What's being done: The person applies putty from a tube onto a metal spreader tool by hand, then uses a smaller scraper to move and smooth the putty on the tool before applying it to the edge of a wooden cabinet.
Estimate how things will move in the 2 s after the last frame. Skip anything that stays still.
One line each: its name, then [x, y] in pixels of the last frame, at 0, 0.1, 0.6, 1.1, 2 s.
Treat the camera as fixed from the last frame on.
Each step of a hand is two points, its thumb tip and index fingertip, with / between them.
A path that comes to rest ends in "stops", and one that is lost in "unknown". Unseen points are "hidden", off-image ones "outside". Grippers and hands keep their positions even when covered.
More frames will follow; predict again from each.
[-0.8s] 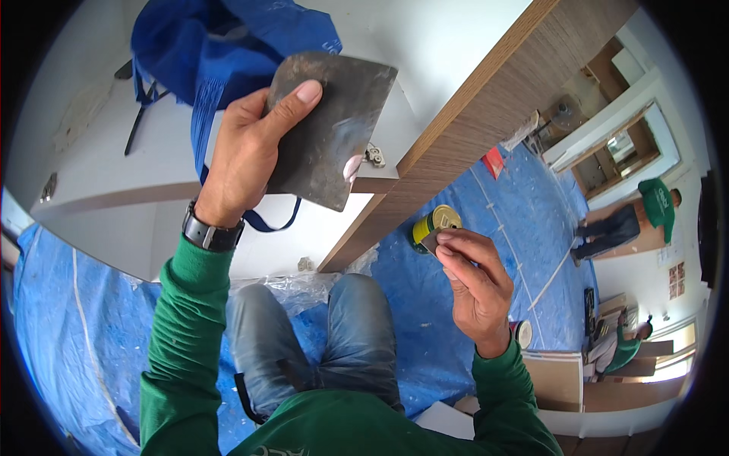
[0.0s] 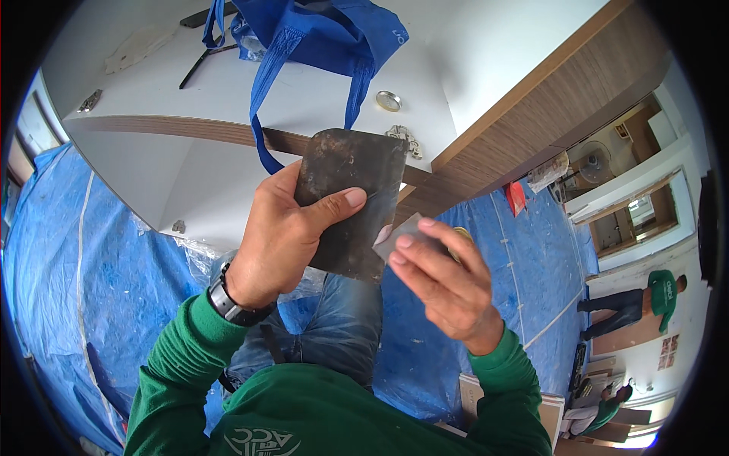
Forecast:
large dark metal spreader: [347, 202] [330, 189] [257, 77] [271, 79] [270, 78]
small gray scraper: [407, 241] [396, 263] [451, 216] [449, 194] [459, 202]
left hand: [357, 188]/[356, 166] [338, 165]/[335, 147] outside/[251, 10] outside/[248, 21] [226, 2]/[247, 22]
right hand: [408, 275]/[399, 260] [407, 282]/[395, 267] [450, 239]/[433, 223] [450, 218]/[432, 201] [456, 224]/[444, 207]

